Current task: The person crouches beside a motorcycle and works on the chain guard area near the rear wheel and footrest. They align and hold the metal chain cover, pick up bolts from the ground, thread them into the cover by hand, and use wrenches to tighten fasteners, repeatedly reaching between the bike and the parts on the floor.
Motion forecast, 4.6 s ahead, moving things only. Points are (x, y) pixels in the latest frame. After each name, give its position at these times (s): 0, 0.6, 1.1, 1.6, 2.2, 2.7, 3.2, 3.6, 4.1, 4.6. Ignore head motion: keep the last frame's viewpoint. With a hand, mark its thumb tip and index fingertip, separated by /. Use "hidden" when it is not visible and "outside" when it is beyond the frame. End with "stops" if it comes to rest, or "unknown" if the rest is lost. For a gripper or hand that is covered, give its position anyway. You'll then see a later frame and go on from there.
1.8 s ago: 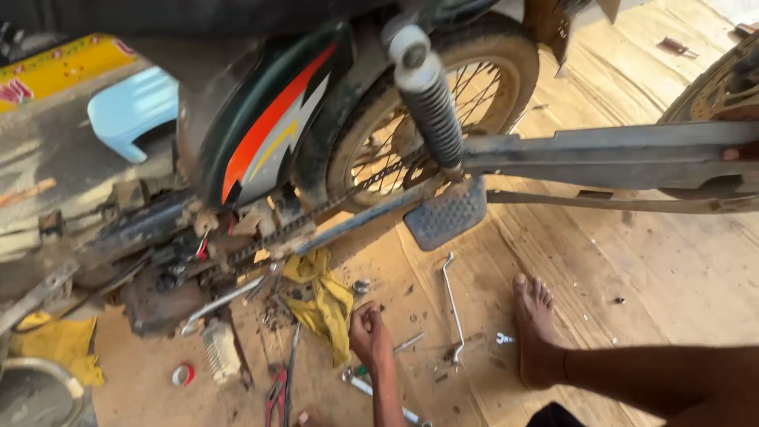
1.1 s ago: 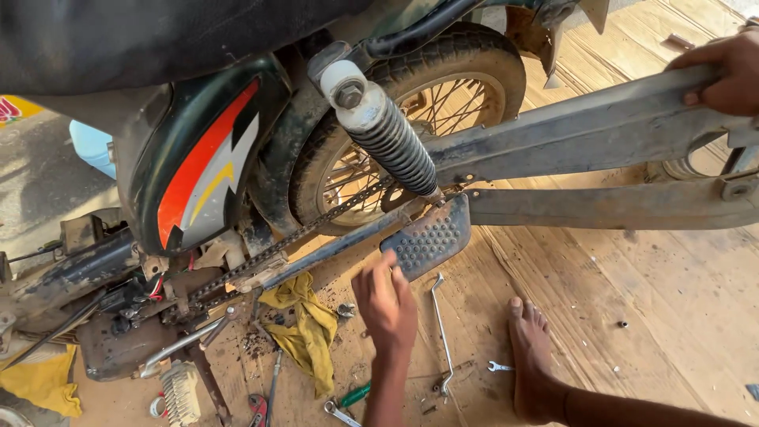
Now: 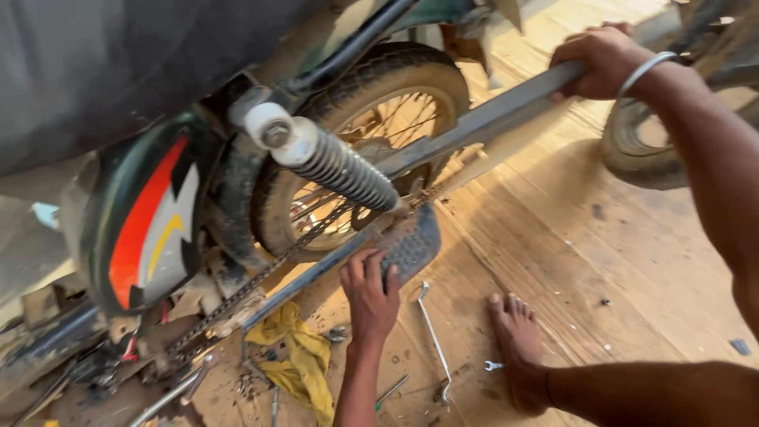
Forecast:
grey metal chain guard: (519, 109) (506, 131) (474, 138) (425, 161) (389, 181) (368, 202) (371, 202) (374, 189) (376, 192) (378, 195)
left hand: (390, 266)/(380, 250) (355, 201)/(350, 188) (352, 184)/(351, 165) (315, 201)/(307, 197) (275, 230)/(272, 239) (287, 276)/(254, 279) (270, 276)/(257, 280) (266, 275)/(253, 279) (256, 272)/(248, 273) (276, 279)/(267, 288)
right hand: (556, 99)/(554, 74) (551, 109)/(545, 91) (531, 110)/(523, 90) (470, 130)/(461, 108) (426, 158)/(418, 138) (407, 168)/(401, 145) (461, 151)/(447, 109) (469, 143)/(465, 108) (471, 141)/(471, 108) (491, 179)/(489, 176)

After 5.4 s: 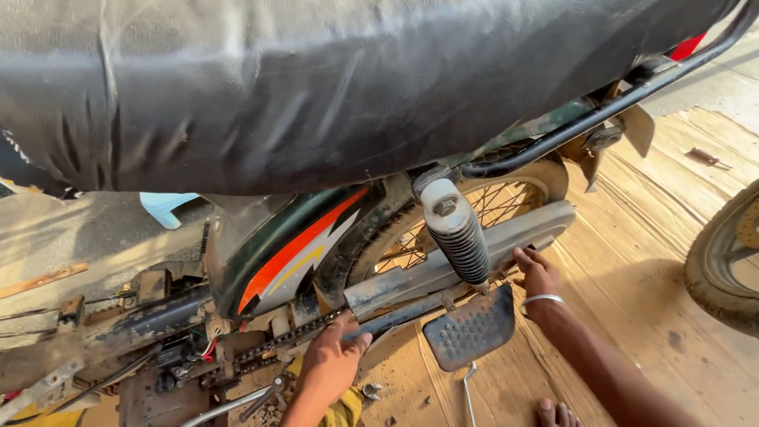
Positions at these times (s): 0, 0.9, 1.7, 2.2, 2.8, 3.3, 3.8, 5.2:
grey metal chain guard: (463, 261) (468, 259) (468, 255) (469, 255) (446, 266) (430, 269) stops
left hand: (368, 342)/(347, 315) (348, 313)/(335, 315) (365, 312)/(347, 295) (358, 315)/(347, 303) (317, 320)/(303, 319) (308, 316)/(310, 319) (303, 313)/(306, 317) (298, 307)/(299, 311)
right hand: (513, 255)/(516, 249) (519, 260)/(527, 245) (520, 257)/(526, 239) (524, 255)/(529, 240) (517, 259)/(511, 252) (526, 261)/(524, 258) (527, 263)/(531, 253) (524, 268)/(540, 246)

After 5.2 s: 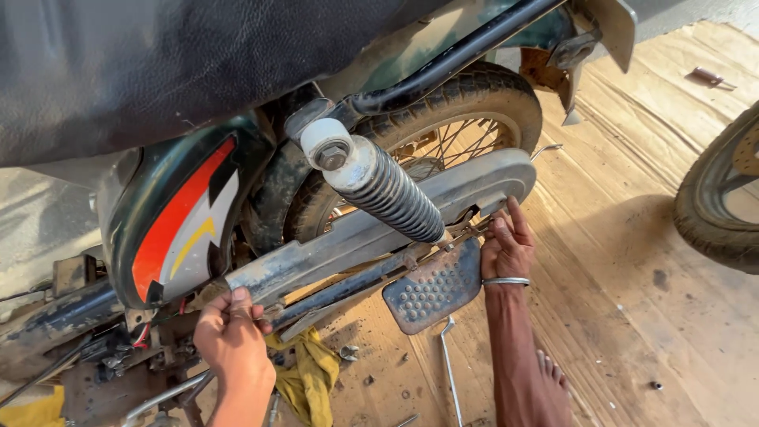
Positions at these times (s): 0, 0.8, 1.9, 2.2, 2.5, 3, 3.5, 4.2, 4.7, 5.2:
left hand: (242, 290)/(246, 294) (240, 292)/(246, 296) (276, 306)/(260, 302) (282, 301)/(263, 302) (273, 299)/(268, 304) (274, 297)/(271, 301) (273, 294)/(271, 298) (266, 296)/(263, 298) (258, 296)/(257, 302) (254, 295)/(254, 301)
right hand: (495, 223)/(512, 198) (490, 222)/(502, 198) (496, 219)/(513, 195) (495, 216)/(518, 192) (503, 217)/(514, 206) (485, 219)/(476, 219) (490, 231)/(463, 231) (494, 220)/(475, 222) (490, 224)/(472, 218) (493, 224)/(471, 216)

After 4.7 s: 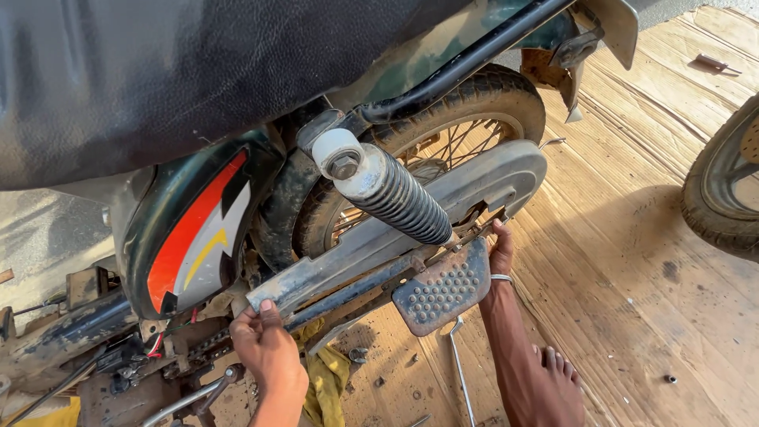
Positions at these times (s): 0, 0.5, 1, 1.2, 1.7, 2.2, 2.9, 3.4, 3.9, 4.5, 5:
left hand: (265, 300)/(264, 306) (261, 299)/(261, 305) (258, 292)/(262, 301) (256, 287)/(261, 295) (255, 286)/(262, 293) (256, 285)/(265, 295) (258, 287)/(265, 295) (252, 284)/(262, 293) (254, 281)/(261, 292) (258, 284)/(258, 294) (259, 288)/(263, 305)
right hand: (497, 220)/(478, 214) (499, 220)/(477, 212) (495, 217)/(460, 208) (501, 219)/(463, 212) (509, 212)/(476, 201) (480, 196)/(470, 202) (476, 201)/(466, 216) (480, 197)/(474, 218) (483, 196)/(479, 219) (473, 197)/(465, 209) (466, 197)/(459, 200)

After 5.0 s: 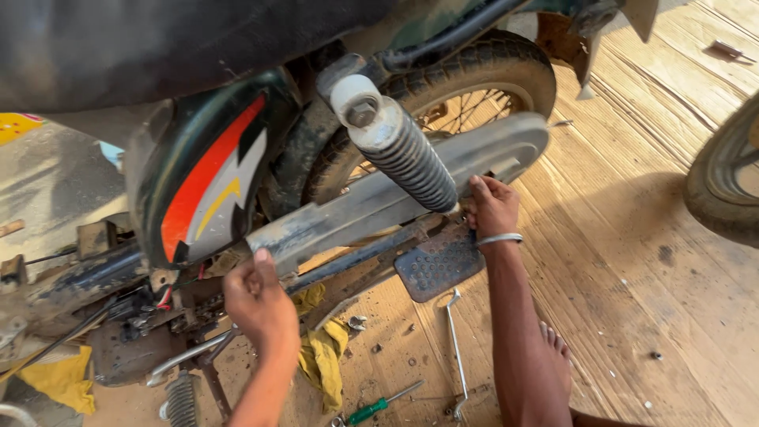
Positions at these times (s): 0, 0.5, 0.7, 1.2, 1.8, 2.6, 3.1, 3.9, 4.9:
grey metal chain guard: (401, 196) (398, 190) (400, 195) (398, 200) (401, 201) (398, 206) (397, 205) (397, 215) (400, 220)
left hand: (267, 252)/(270, 270) (390, 238)/(365, 233) (385, 221)/(375, 230) (385, 229)/(378, 237) (386, 231)/(380, 242) (386, 237)/(382, 248) (387, 241)/(383, 250) (382, 243)/(376, 248) (379, 247)/(375, 258)
right hand: (474, 175)/(467, 179) (474, 176)/(468, 184) (475, 177)/(470, 189) (479, 182)/(470, 196) (477, 186)/(471, 199) (554, 137)/(557, 128) (554, 124)/(547, 125) (564, 133)/(554, 138) (586, 142)/(558, 146)

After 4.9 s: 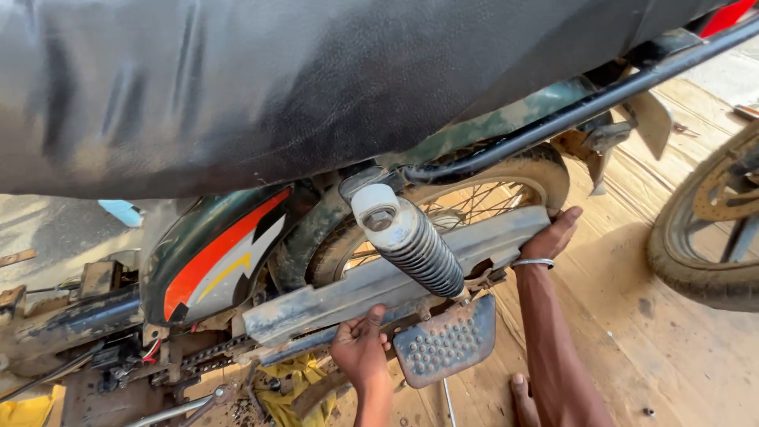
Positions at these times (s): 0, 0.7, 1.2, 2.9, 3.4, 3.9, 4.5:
grey metal chain guard: (400, 278) (381, 280) (380, 280) (402, 255) (393, 277) (360, 293) (370, 265)
left hand: (378, 306)/(373, 318) (356, 307)/(354, 315) (354, 309)/(353, 315) (263, 316)/(249, 309) (262, 323)/(254, 326) (253, 324)/(237, 320) (237, 388)/(212, 374)
right hand: (583, 214)/(555, 213) (570, 219)/(543, 220) (546, 217)/(530, 224) (566, 173)/(544, 162) (605, 307)/(578, 292) unknown

